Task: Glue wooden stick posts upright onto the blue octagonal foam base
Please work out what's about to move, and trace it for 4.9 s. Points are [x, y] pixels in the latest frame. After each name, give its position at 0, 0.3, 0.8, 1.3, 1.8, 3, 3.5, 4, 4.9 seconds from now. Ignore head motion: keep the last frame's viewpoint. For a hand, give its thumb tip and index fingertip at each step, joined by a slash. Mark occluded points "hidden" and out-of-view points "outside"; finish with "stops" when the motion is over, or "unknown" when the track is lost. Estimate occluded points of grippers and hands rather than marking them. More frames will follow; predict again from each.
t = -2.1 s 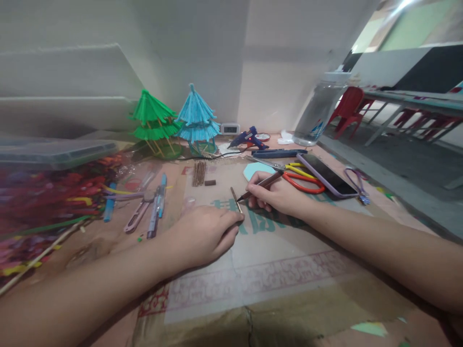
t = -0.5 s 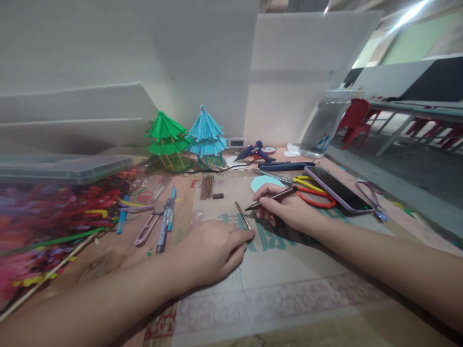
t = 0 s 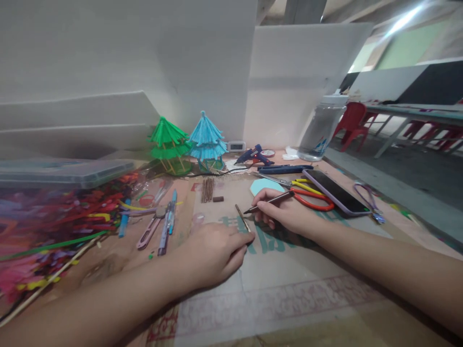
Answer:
right hand: [253, 205]/[255, 207] [253, 206]/[256, 208] [253, 207]/[256, 208] [254, 204]/[261, 209] [251, 205]/[257, 209] [253, 209]/[260, 214] stops

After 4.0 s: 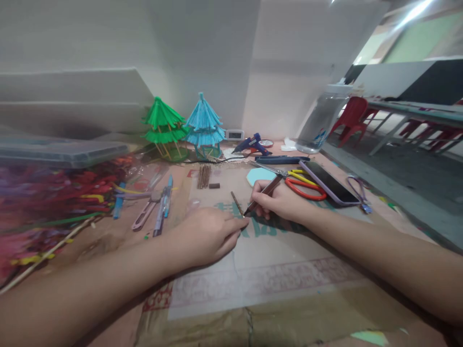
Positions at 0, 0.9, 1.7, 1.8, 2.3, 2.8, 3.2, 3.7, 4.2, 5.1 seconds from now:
left hand: [236, 232]/[247, 224] [237, 233]/[249, 225] [238, 233]/[249, 223] [238, 234]/[248, 224] [237, 234]/[249, 223] [238, 234]/[250, 224] [238, 233]/[249, 223] [238, 234]/[248, 224] [237, 234]/[249, 225] [240, 224]/[240, 203]

